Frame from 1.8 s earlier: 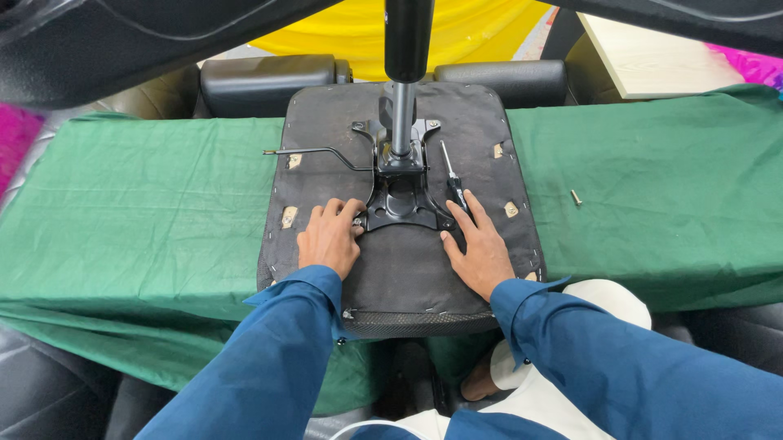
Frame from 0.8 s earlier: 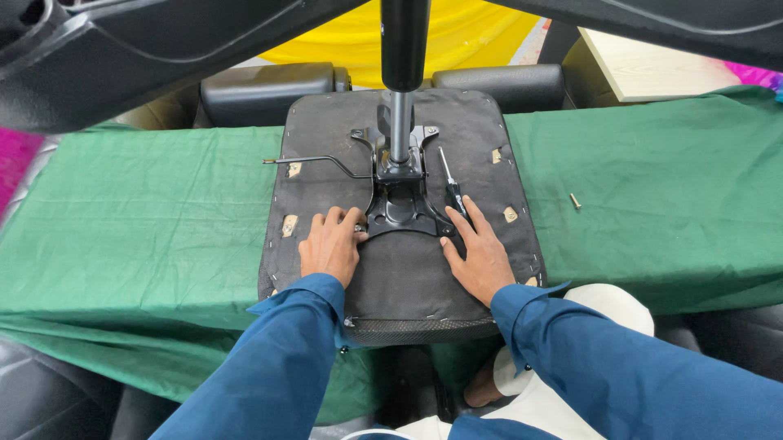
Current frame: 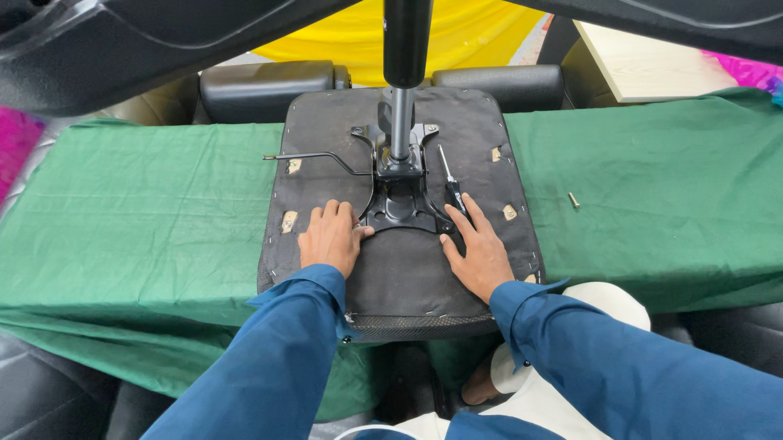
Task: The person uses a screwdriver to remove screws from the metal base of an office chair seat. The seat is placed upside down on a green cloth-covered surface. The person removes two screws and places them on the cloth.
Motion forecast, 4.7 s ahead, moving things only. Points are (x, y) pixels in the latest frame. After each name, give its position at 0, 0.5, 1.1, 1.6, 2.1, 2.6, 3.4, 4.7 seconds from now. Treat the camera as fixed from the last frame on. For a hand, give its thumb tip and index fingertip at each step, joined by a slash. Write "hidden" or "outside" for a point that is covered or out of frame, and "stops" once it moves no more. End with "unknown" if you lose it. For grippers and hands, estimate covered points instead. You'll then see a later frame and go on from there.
silver screw: (360, 224) hidden hidden hidden hidden (396, 216) (429, 214) (564, 190)
left hand: (371, 229)/(352, 223) (367, 229)/(354, 219) (368, 225)/(353, 223) (369, 220)/(354, 225) (366, 223)/(353, 220) (390, 205)/(381, 213) (430, 215)/(420, 217) (404, 248)/(361, 204)
right hand: (444, 240)/(449, 206) (445, 238)/(448, 207) (446, 238)/(449, 207) (446, 238)/(449, 207) (447, 237)/(449, 207) (442, 238)/(452, 194) (433, 223)/(432, 212) (565, 195)/(569, 194)

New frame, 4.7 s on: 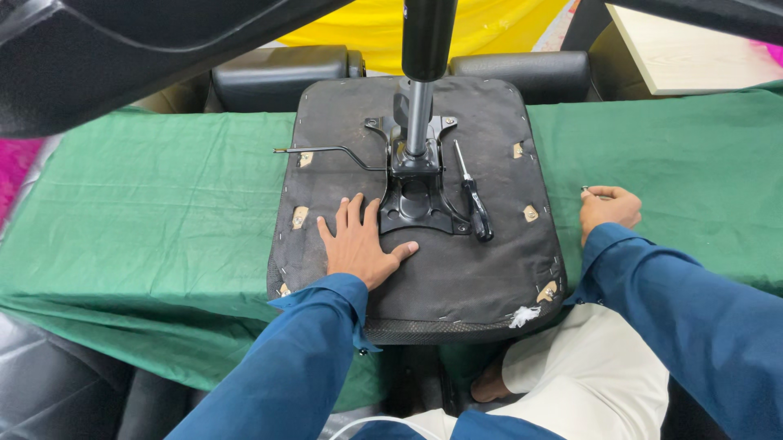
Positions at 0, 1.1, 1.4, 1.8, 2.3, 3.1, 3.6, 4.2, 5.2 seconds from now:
black-handled screwdriver: (471, 189) (471, 189) (471, 189) (479, 177) (504, 141) (486, 101) (476, 91) (480, 84) (473, 84)
left hand: (416, 247)/(373, 200) (412, 245)/(370, 200) (410, 244)/(370, 200) (410, 243)/(373, 200) (409, 234)/(375, 203) (413, 232)/(378, 201) (416, 232)/(381, 201) (417, 229)/(383, 191) (419, 230)/(387, 192)
right hand: (586, 194)/(590, 192) (521, 196)/(534, 185) (464, 232)/(489, 203) (487, 200)/(499, 184) (509, 122)/(533, 102) (487, 93)/(513, 50) (484, 88)/(501, 49) (489, 81)/(504, 41) (473, 70)/(483, 49)

